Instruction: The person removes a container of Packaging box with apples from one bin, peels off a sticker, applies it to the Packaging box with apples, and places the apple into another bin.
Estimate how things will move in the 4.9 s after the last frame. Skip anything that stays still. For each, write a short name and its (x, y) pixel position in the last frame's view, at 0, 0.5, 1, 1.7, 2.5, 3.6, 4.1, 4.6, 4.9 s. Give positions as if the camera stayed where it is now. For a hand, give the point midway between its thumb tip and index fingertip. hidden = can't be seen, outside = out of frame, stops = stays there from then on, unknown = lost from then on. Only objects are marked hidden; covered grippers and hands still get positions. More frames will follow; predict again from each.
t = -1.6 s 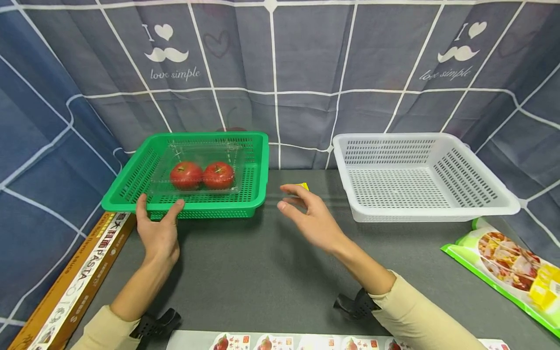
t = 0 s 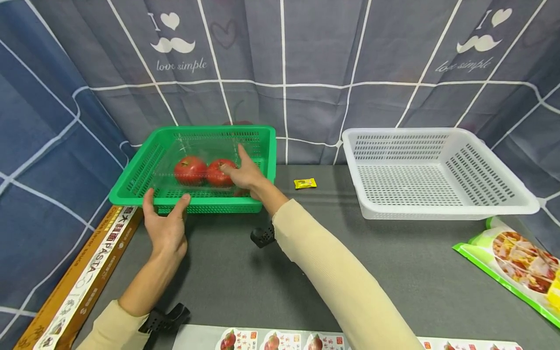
clear plastic box with two red apples: (201, 166) (202, 168) (202, 168) (204, 152) (226, 157) (295, 222) (313, 245) (307, 254) (309, 259)
right hand: (227, 153) (227, 157) (220, 164) (228, 148) (266, 153) (355, 227) (370, 250) (361, 258) (365, 265)

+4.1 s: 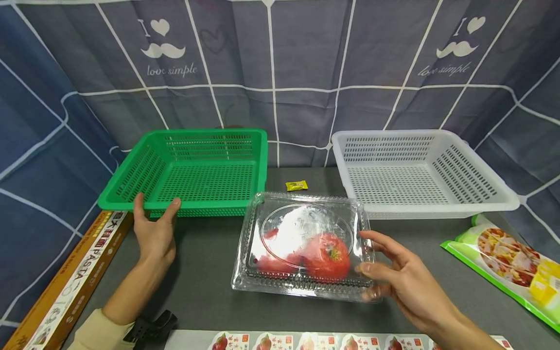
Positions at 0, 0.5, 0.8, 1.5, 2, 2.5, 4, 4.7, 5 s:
clear plastic box with two red apples: (304, 245) (298, 255) (299, 259) (308, 251) (308, 251) stops
long backing strip of fruit stickers: (338, 342) (338, 342) (338, 342) (338, 342) (338, 342) (338, 342) (335, 332) stops
left hand: (151, 194) (151, 194) (150, 194) (150, 194) (149, 195) (169, 229) (205, 336) (198, 346) (194, 349)
right hand: (359, 248) (351, 257) (355, 263) (357, 256) (357, 255) (362, 254) (206, 342) stops

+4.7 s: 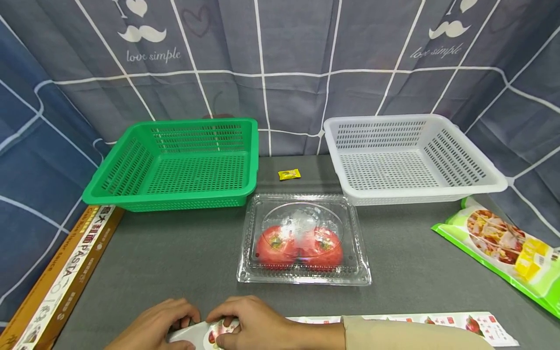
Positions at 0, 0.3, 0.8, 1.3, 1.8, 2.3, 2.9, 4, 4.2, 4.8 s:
white fruit label sticker: (220, 333) (219, 334) (219, 335) (220, 337) (222, 340) (220, 341) (223, 341) (254, 299) (276, 271) (303, 235)
long backing strip of fruit stickers: (329, 320) (329, 319) (329, 319) (328, 319) (327, 319) (328, 319) (333, 319) (333, 337) (338, 332) (339, 332)
left hand: (194, 339) (190, 343) (189, 342) (190, 340) (189, 331) (186, 329) (187, 327) stops
right hand: (206, 336) (206, 336) (211, 337) (215, 338) (216, 337) (217, 339) (221, 337) (261, 297) (281, 265) (309, 227)

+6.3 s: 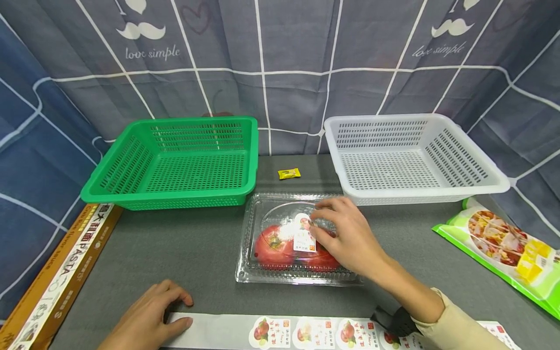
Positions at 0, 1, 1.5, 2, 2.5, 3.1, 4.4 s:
left hand: (189, 319) (293, 243) (293, 237) (293, 238) (297, 245) (292, 238) (281, 233)
right hand: (308, 228) (305, 237) (306, 238) (307, 215) (310, 210) (308, 202) (316, 197)

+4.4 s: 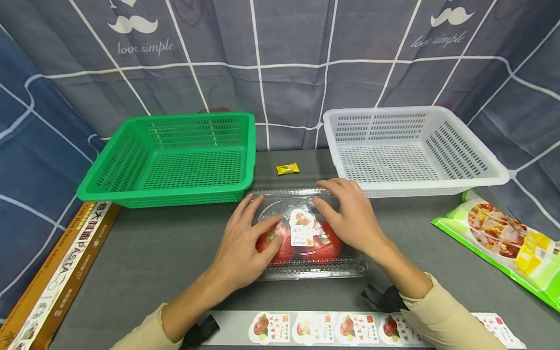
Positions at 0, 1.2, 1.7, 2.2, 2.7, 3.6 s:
clear plastic box with two red apples: (302, 234) (302, 234) (302, 236) (304, 240) (305, 246) hidden
white fruit label sticker: (302, 227) (302, 227) (303, 231) (304, 234) (305, 239) hidden
left hand: (279, 229) (259, 215) (247, 226) (250, 234) (247, 240) unknown
right hand: (315, 193) (436, 174) stops

